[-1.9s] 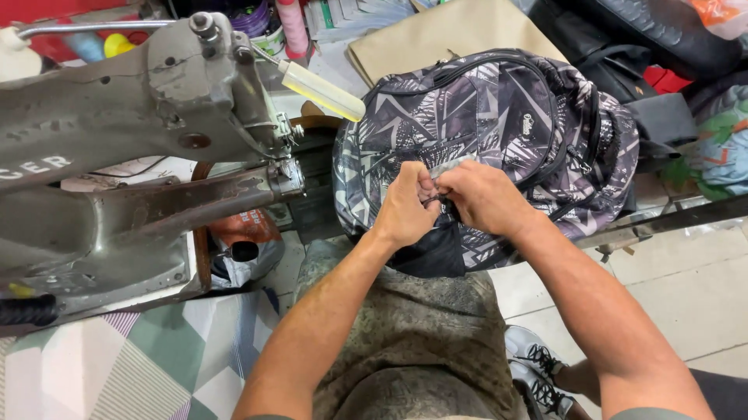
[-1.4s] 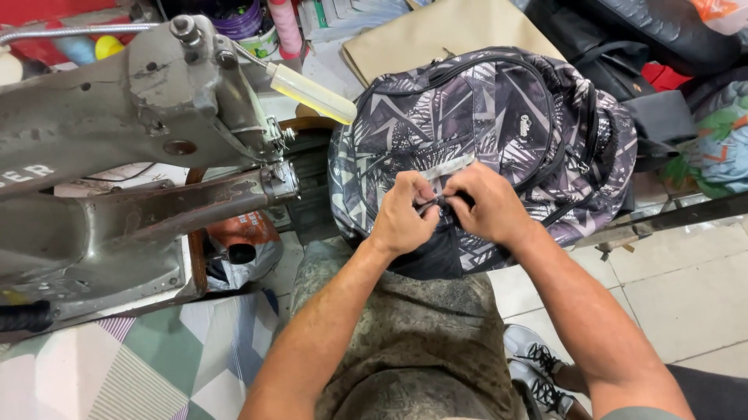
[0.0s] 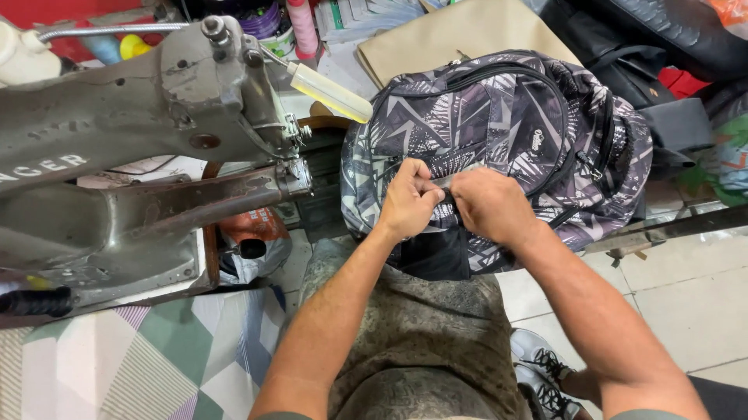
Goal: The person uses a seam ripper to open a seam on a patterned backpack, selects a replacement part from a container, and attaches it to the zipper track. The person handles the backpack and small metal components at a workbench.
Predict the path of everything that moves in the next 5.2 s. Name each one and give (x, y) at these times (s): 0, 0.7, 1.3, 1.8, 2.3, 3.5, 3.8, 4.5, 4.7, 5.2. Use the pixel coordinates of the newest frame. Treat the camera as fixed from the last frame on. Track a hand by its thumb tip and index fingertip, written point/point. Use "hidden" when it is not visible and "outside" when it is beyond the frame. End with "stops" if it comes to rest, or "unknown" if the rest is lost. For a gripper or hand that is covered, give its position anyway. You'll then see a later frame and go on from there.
patterned backpack: (496, 161) (493, 160) (496, 159) (494, 161) (495, 160) (493, 144) (500, 119) (457, 118) (456, 123) (459, 126)
left hand: (438, 193)/(427, 177) (455, 202)/(448, 196) (443, 200)/(445, 186) (444, 202)/(440, 186) (448, 202)/(443, 189) (438, 185)/(445, 163) (447, 175)/(445, 168) (444, 178)/(441, 175) stops
right hand: (458, 192)/(454, 198) (460, 192)/(472, 172) (459, 192)/(481, 184) (458, 204)/(470, 215) (462, 193)/(484, 193) (469, 205)/(493, 176) (463, 158)/(490, 131) (472, 188)/(471, 172) (462, 177)/(460, 173) (460, 171)/(455, 178)

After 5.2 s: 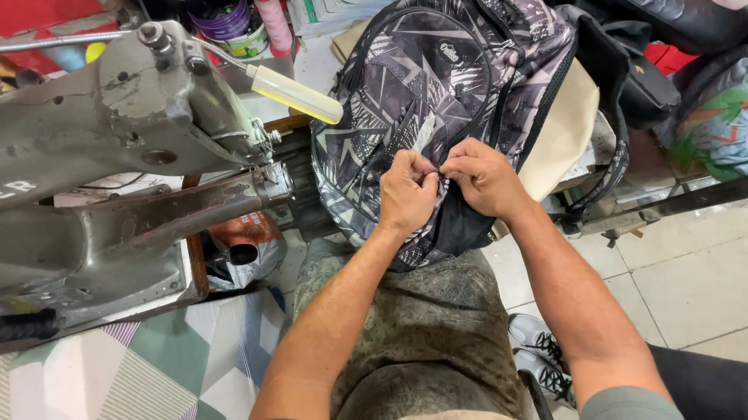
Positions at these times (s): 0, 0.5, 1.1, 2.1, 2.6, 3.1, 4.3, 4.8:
purple container: (220, 18) (220, 18) (220, 18) (220, 18) (220, 18) (225, 11) (172, 16) (148, 12)
left hand: (431, 177)/(424, 172) (433, 173)/(422, 164) (432, 172)/(434, 181) (362, 244)/(364, 239) (226, 84)/(201, 58) (229, 41)/(212, 16) (192, 51)/(177, 47) (162, 34)/(150, 19)
right hand: (445, 167)/(441, 174) (446, 166)/(448, 151) (445, 164)/(431, 155) (457, 167)/(450, 159) (466, 161)/(468, 149) (465, 168)/(466, 158) stops

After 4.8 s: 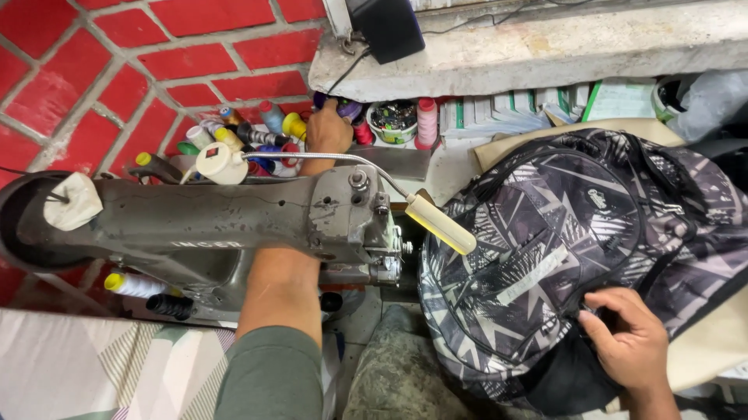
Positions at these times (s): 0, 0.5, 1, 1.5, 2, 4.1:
patterned backpack: (575, 259) (573, 260) (565, 274) outside outside (658, 215)
beige fabric bag with black strap: (708, 333) (708, 333) (708, 333) (708, 333) (568, 148) (546, 180)
left hand: (340, 120)/(336, 108) (309, 163)/(309, 174) (477, 364)/(430, 310) (599, 346)/(562, 264) (619, 262)/(629, 214) (398, 358)/(396, 341)
right hand: (583, 310)/(588, 300) (605, 223)/(727, 209) (649, 221)/(694, 202) outside (619, 301)/(656, 249) (389, 137)/(399, 138)

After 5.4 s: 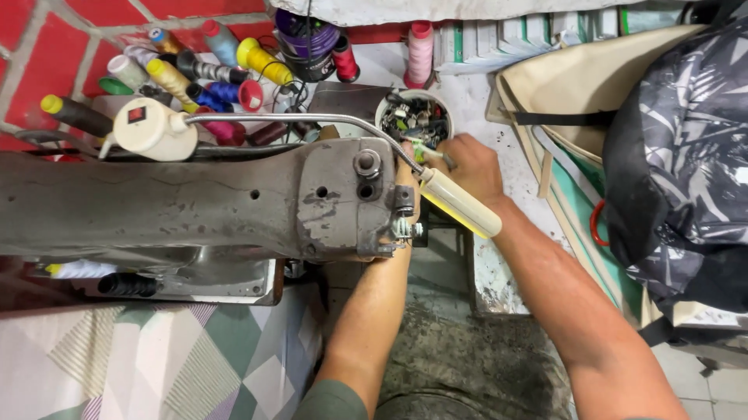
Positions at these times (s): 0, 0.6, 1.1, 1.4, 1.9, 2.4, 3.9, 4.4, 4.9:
patterned backpack: (684, 169) (684, 169) outside outside outside outside stops
white and green plastic tub: (414, 124) (527, 277) (532, 290) (529, 287) (526, 276) (526, 272) (523, 273) (526, 274) (528, 275)
pile of zipper sliders: (414, 120) (527, 278) (533, 291) (530, 288) (526, 277) (525, 273) (520, 280) (523, 281) (529, 278)
red-handled scissors: (600, 224) (600, 224) (600, 224) (616, 225) (608, 278) stops
beige fabric bag with black strap: (559, 128) (559, 128) (559, 128) (580, 156) (571, 167) stops
left hand: (410, 135)/(397, 139) (509, 291)/(489, 241) (536, 347)/(479, 250) (537, 333)/(478, 246) (536, 314)/(484, 241) (531, 315)/(492, 233) stops
right hand: (431, 157)/(440, 157) (512, 312)/(520, 311) (582, 271)/(663, 239) (624, 246)/(690, 211) (619, 264)/(684, 220) (536, 289)/(546, 251) (531, 262)/(512, 247) (520, 264)/(513, 249) (562, 246)/(557, 223)

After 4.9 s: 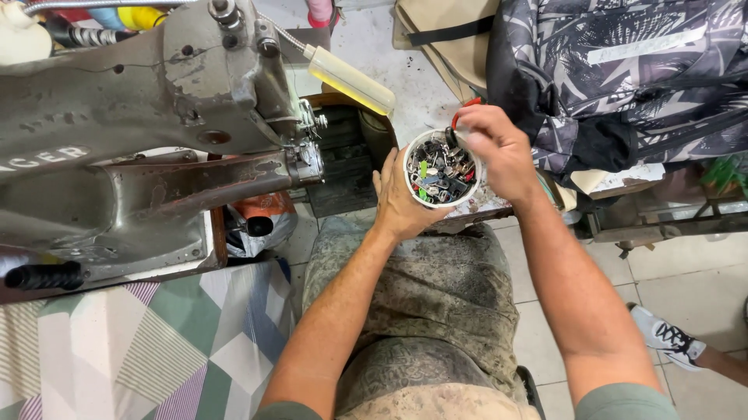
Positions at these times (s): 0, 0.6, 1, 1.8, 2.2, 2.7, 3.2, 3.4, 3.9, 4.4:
left hand: (455, 213)/(408, 147) (455, 217)/(404, 137) (452, 214)/(407, 135) (452, 215)/(410, 141) (451, 215)/(409, 142) (451, 214)/(412, 143) (446, 212)/(405, 140) (447, 213)/(406, 140) (460, 211)/(401, 135) (455, 211)/(399, 133)
right hand: (467, 138)/(460, 117) (503, 176)/(492, 136) (489, 179)/(499, 138) (459, 154)/(465, 131) (450, 156)/(460, 134) (428, 166)/(427, 155) (724, 211)/(696, 205) (549, 179)/(521, 153) (440, 163)/(442, 157) (484, 156)/(482, 139)

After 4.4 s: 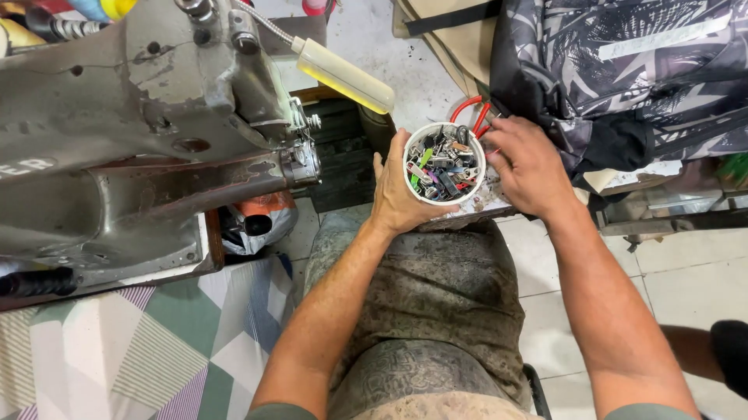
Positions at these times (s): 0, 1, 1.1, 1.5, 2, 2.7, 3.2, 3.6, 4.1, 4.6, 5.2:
patterned backpack: (623, 77) (664, 49) (663, 44) (660, 70) stops
white and green plastic tub: (444, 163) (428, 155) (427, 152) (455, 124) (475, 127) (465, 125) (431, 135) (413, 130) (428, 116) (424, 134) (416, 139)
pile of zipper sliders: (444, 165) (430, 154) (430, 151) (467, 121) (501, 124) (498, 138) (482, 137) (473, 135) (465, 124) (465, 129) (459, 134)
red-handled scissors: (472, 114) (506, 56) (513, 44) (476, 83) stops
beige fabric bag with black strap: (446, 35) (472, 4) outside (466, 11) stops
left hand: (459, 213)/(399, 130) (442, 196)/(392, 126) (439, 192)/(394, 123) (450, 166)/(459, 81) (458, 167)/(478, 101) (453, 160)/(464, 91) (435, 165)/(428, 100) (426, 160)/(403, 102) (434, 146)/(424, 76) (428, 163)/(427, 102) (423, 175)/(404, 115)
right hand: (490, 153)/(487, 135) (501, 97)/(512, 85) (512, 84)/(519, 76) (506, 109)/(501, 88) (506, 118)/(494, 101) (517, 114)/(500, 103) (518, 119)/(502, 110) (509, 120)/(499, 113) (459, 147)/(461, 126) (466, 140)/(464, 121) (478, 132)/(479, 120)

